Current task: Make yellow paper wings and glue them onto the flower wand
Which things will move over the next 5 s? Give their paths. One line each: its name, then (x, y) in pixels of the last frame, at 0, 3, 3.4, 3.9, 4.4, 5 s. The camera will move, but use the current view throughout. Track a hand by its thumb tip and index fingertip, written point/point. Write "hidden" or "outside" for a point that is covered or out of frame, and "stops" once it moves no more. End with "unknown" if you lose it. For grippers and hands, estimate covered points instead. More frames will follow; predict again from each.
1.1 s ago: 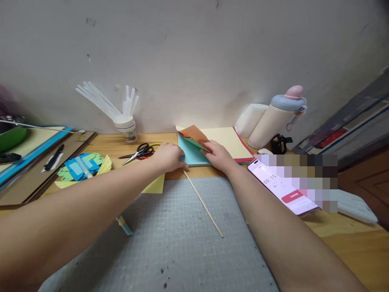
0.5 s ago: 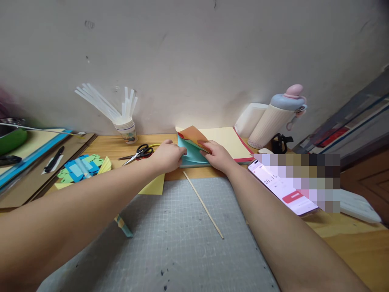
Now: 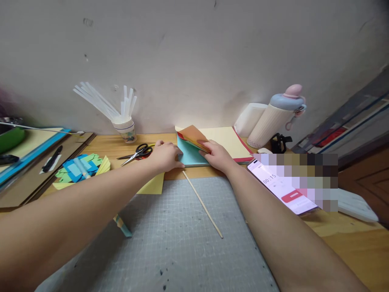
left hand: (185, 165)/(183, 158) (179, 157)/(182, 149) (183, 156)/(181, 156) (180, 163)/(184, 160) (191, 170)/(190, 155) (179, 166)/(183, 150)
right hand: (201, 151)/(197, 142) (201, 150)/(199, 139) (199, 158)/(198, 140) (198, 164)/(198, 140) stops

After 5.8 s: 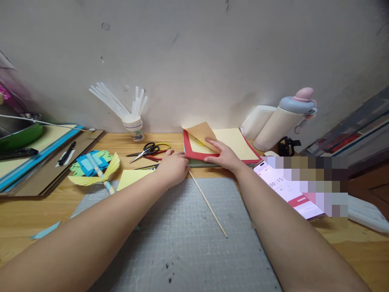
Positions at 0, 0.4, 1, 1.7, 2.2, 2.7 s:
left hand: (190, 167)/(191, 168) (188, 169)/(190, 170) (189, 169)/(188, 171) (192, 150)/(190, 151) (192, 145)/(192, 147) (191, 145)/(190, 147)

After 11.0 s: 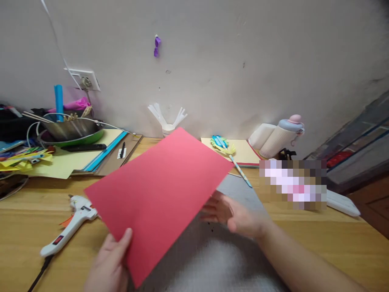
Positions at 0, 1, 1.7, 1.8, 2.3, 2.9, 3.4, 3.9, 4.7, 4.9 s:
red paper sheet: (159, 195) (226, 222) (219, 230) (217, 231) (193, 233) stops
right hand: (214, 214)/(200, 193) (251, 210)/(242, 203) (253, 231)/(248, 218) (261, 231)/(256, 214) (199, 289)/(180, 260) (216, 259)/(204, 259) (214, 281)/(199, 271) (217, 284)/(200, 275) (215, 285)/(197, 276) (215, 284)/(197, 276)

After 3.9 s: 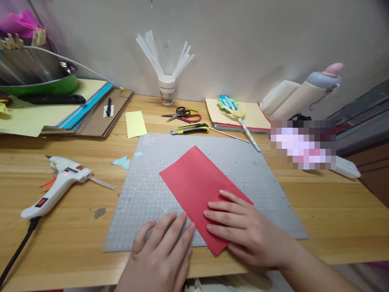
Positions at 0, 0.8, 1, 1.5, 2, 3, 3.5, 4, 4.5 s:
left hand: (192, 247)/(198, 227) (192, 248)/(195, 226) (190, 248)/(196, 226) (194, 246)/(191, 221) (193, 246)/(191, 219) (194, 245)/(192, 218) (194, 246)/(192, 219) (194, 245)/(195, 219) (198, 244)/(196, 221)
right hand: (225, 237)/(208, 231) (224, 238)/(205, 232) (224, 238)/(205, 232) (224, 238)/(205, 232) (225, 237)/(206, 231) (225, 238)/(205, 234) (226, 238)/(205, 234) (234, 214)/(214, 201) (214, 189)/(206, 165)

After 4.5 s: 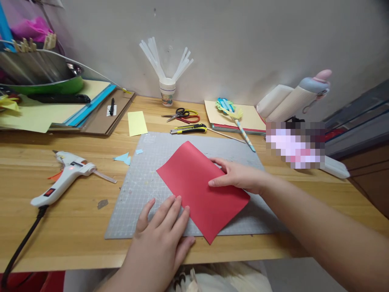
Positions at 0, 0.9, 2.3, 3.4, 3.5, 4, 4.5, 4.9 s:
red paper sheet: (201, 188) (223, 196) (201, 208) (200, 209) (200, 209) (198, 209) (187, 189) (187, 188)
left hand: (194, 233)/(192, 212) (173, 174)/(169, 183) (177, 170)/(176, 183) (176, 168)/(175, 181) (176, 168)/(175, 180) (175, 168)/(173, 179) (160, 155)/(157, 162) (160, 153)/(157, 161)
right hand: (209, 183)/(203, 163) (299, 169)/(246, 162) (213, 185)/(215, 195) (214, 185)/(216, 195) (213, 184)/(217, 194) (216, 183)/(218, 194) (219, 172)/(224, 177) (221, 167)/(223, 173)

